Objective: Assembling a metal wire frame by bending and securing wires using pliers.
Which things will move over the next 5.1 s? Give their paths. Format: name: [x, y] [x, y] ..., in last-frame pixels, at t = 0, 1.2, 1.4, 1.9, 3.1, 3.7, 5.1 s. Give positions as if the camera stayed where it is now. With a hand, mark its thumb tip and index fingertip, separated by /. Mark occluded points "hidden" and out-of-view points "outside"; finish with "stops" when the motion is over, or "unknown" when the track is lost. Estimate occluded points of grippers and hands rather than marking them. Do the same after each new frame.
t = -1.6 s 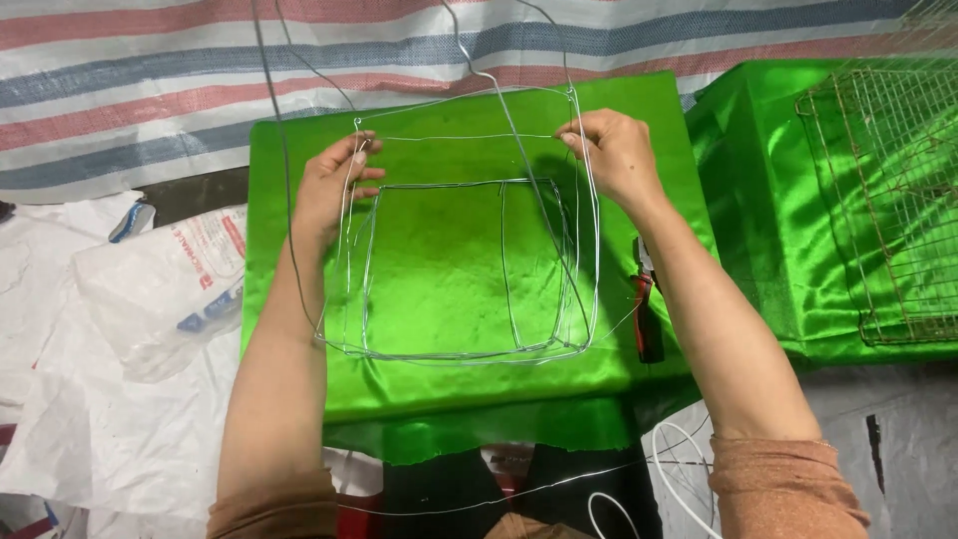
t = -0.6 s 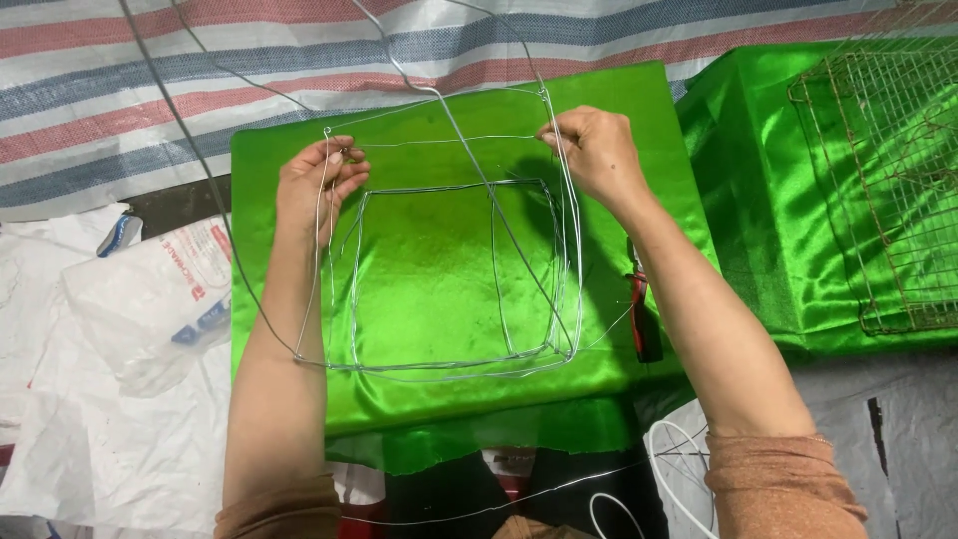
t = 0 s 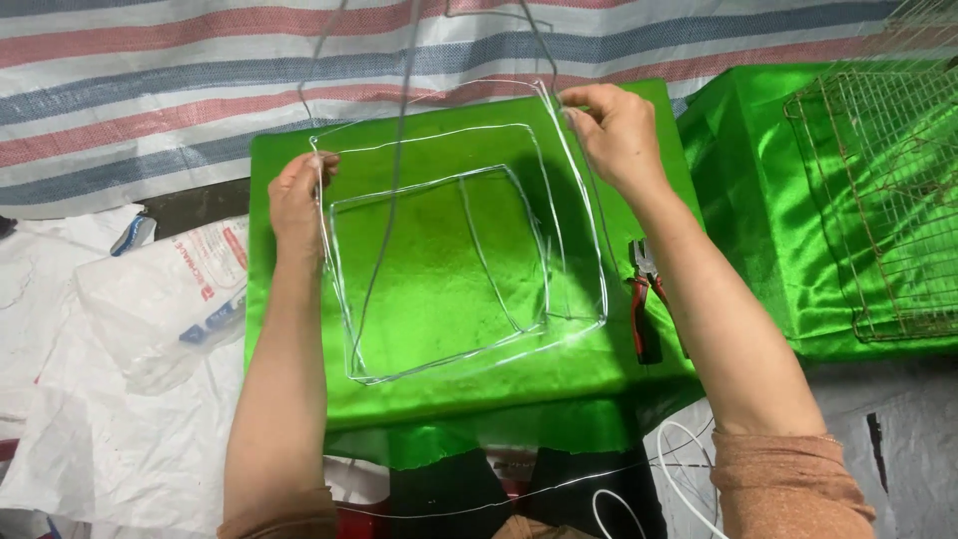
silver wire cage frame: [452, 232] [453, 226] [447, 227] [453, 234] [474, 230] [474, 227] [470, 223]
red-handled pliers: [648, 292] [648, 292] [648, 292] [648, 292] [648, 292] [643, 283] [395, 392]
left hand: [317, 162]/[331, 159] [383, 320]/[392, 313] [388, 321]/[398, 321] [382, 322]/[395, 329] [372, 320]/[384, 299] [383, 326]/[397, 319] [403, 326]/[411, 317]
right hand: [569, 115]/[561, 103] [375, 330]/[374, 327] [383, 333]/[376, 329] [383, 332]/[371, 329] [402, 343]/[394, 328] [629, 324]/[648, 318] [407, 434]/[406, 423]

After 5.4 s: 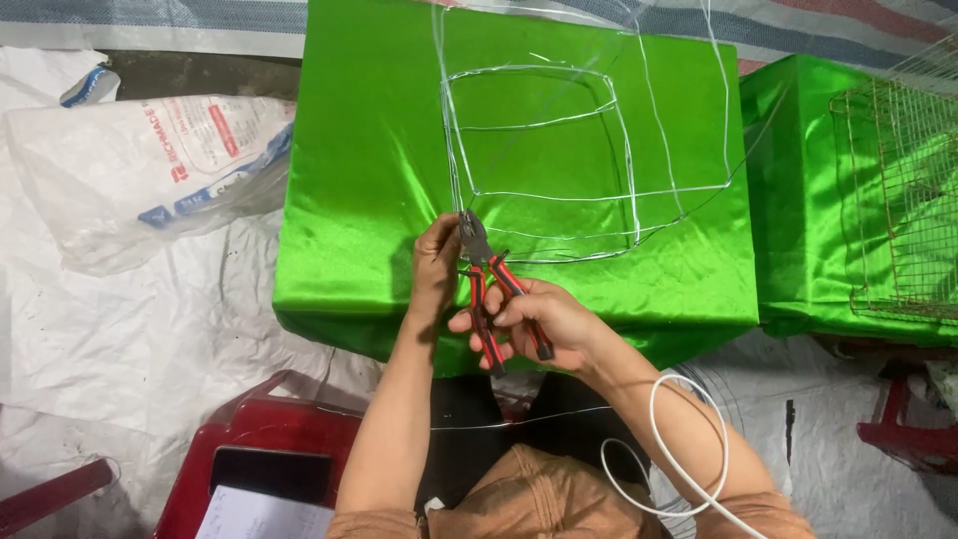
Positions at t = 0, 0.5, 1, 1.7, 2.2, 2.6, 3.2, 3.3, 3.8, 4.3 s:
silver wire cage frame: [561, 135] [572, 138] [582, 139] [579, 137] [584, 137] [586, 132] [580, 127] [580, 127] [572, 126] [584, 123]
red-handled pliers: [489, 279] [528, 300] [578, 278] [559, 295] [548, 266] [569, 250] [730, 246] [715, 235] [797, 251] [797, 251]
left hand: [468, 229]/[478, 223] [491, 223]/[504, 223] [529, 241]/[544, 234] [524, 237]/[539, 233] [495, 216]/[529, 247] [491, 221]/[525, 245] [513, 216]/[485, 186] [522, 225]/[525, 205] [531, 216]/[516, 208] [532, 209]/[516, 199]
right hand: [501, 325]/[495, 312] [532, 373]/[518, 335] [578, 327]/[584, 307] [555, 342]/[551, 331] [523, 297]/[523, 282] [521, 286]/[523, 274] [685, 275]/[701, 269] [672, 263]/[688, 257] [588, 213]/[595, 204] [590, 205]/[582, 201]

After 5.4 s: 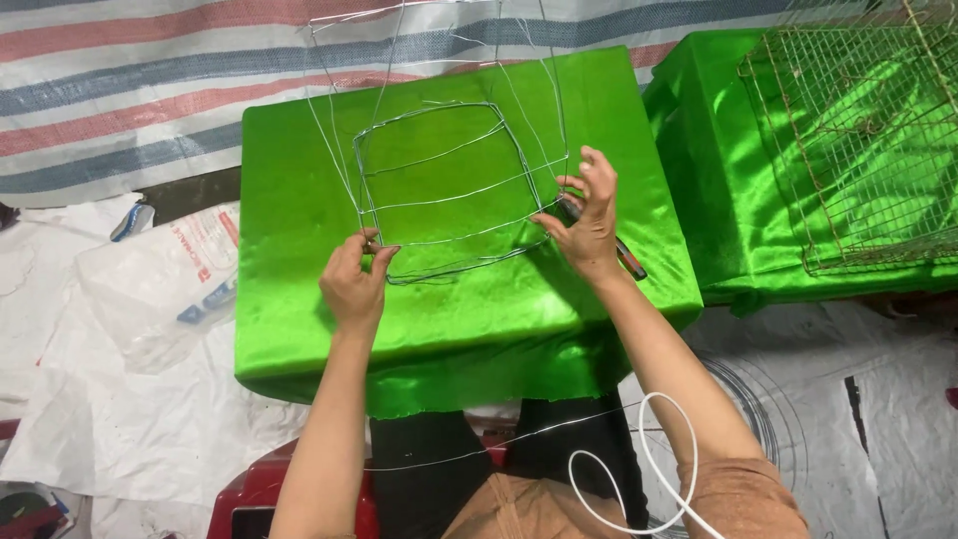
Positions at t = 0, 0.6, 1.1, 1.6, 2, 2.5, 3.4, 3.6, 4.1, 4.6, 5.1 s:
silver wire cage frame: [449, 162] [448, 154] [447, 161] [447, 161] [424, 200] [413, 211] [414, 205] stops
left hand: [393, 246]/[376, 237] [369, 217]/[358, 196] [372, 217]/[379, 209] [370, 223]/[338, 196] [281, 186]/[279, 172] [262, 174]/[244, 147] [272, 166]/[280, 152] [265, 169]/[274, 153] [258, 161]/[266, 150] [270, 161]/[265, 141] [352, 348]/[314, 308]
right hand: [531, 213]/[576, 168] [472, 196]/[459, 186] [465, 189]/[447, 184] [567, 170]/[586, 134] [462, 306]/[450, 280] [505, 341]/[482, 318] [401, 77]/[386, 64] [402, 78]/[388, 70] [407, 86]/[393, 79] [487, 55]/[471, 31] [579, 247]/[561, 194]

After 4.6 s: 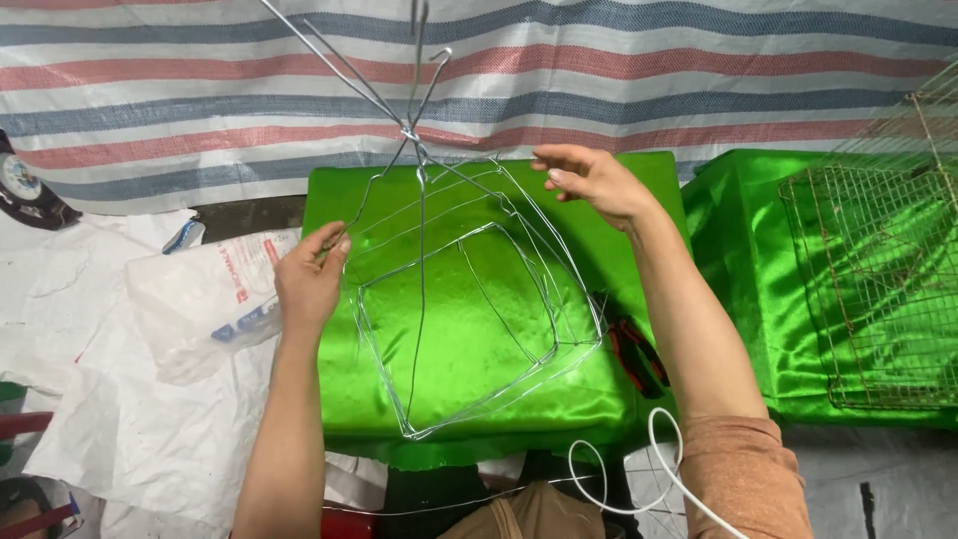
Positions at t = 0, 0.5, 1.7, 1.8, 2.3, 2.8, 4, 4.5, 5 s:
left hand: [343, 249]/[341, 230] [399, 443]/[368, 399] [400, 418]/[386, 411] [403, 421]/[389, 414] [409, 416]/[397, 411] [407, 418]/[396, 413] [491, 162]/[496, 171] [484, 152]/[496, 159] [488, 153]/[488, 150]
right hand: [551, 179]/[538, 152] [616, 365]/[604, 310] [561, 371]/[563, 354] [585, 346]/[575, 315] [521, 160]/[515, 156] [520, 169]/[504, 170] [503, 154]/[500, 169] [494, 157]/[490, 171] [493, 156]/[489, 175]

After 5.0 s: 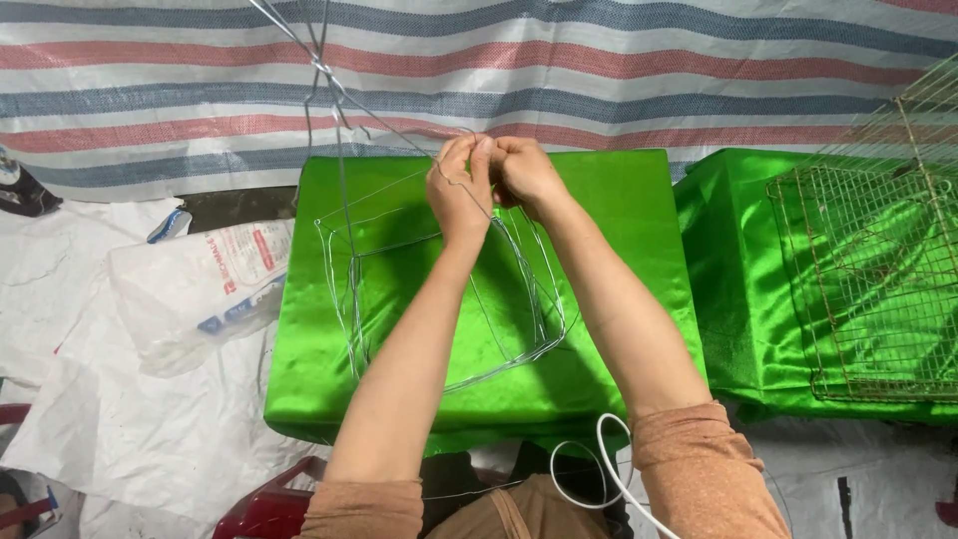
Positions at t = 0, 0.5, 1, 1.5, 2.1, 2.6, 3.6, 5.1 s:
left hand: [478, 139]/[478, 136] [474, 133]/[482, 144] [478, 126]/[484, 145] [486, 150]/[484, 158] [480, 151]/[478, 156] [475, 148]/[477, 154] [481, 157]/[479, 159] [361, 387]/[349, 367]
right hand: [483, 144]/[479, 163] [482, 151]/[476, 164] [486, 155]/[479, 168] [484, 165]/[478, 163] [527, 232]/[506, 232] [507, 239]/[499, 242] [488, 203]/[476, 202] [542, 354]/[528, 343]

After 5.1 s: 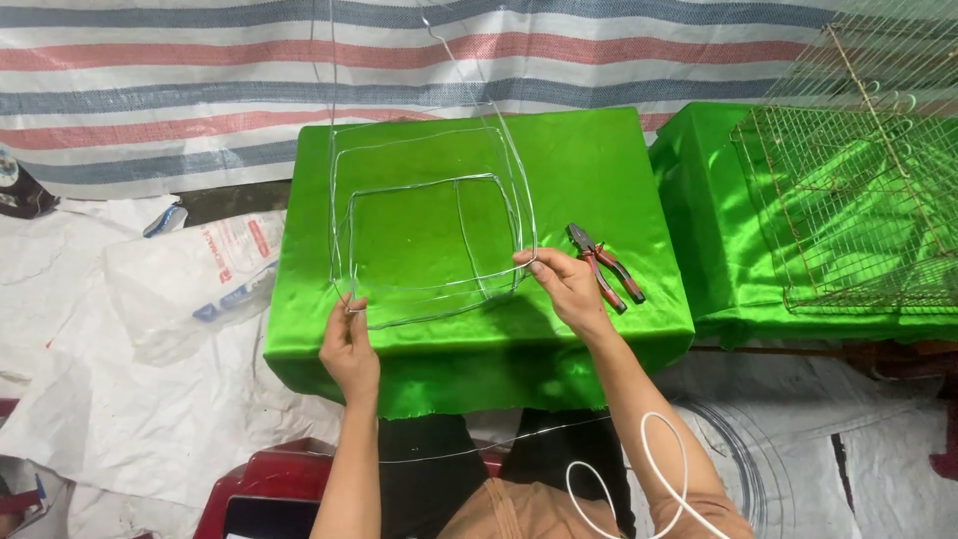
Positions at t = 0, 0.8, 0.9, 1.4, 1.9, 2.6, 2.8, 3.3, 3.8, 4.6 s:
red-handled pliers: [600, 264] [600, 264] [600, 264] [600, 264] [600, 264] [600, 264] [600, 264] [590, 253] [636, 270] [596, 262]
left hand: [360, 316]/[348, 297] [353, 271]/[335, 250] [353, 271]/[338, 252] [445, 289]/[430, 264] [466, 268]/[468, 265] [471, 273]/[478, 260] [511, 268]/[513, 256] [515, 260]/[522, 259] [519, 260]/[527, 261] [515, 252]/[521, 258]
right hand: [531, 266]/[517, 258] [533, 251]/[518, 256] [536, 251]/[520, 255] [532, 249]/[518, 252] [533, 252]/[517, 252] [533, 252]/[529, 254] [537, 254]/[529, 258] [596, 286]/[604, 275] [634, 294]/[625, 292] [621, 270]/[608, 249]

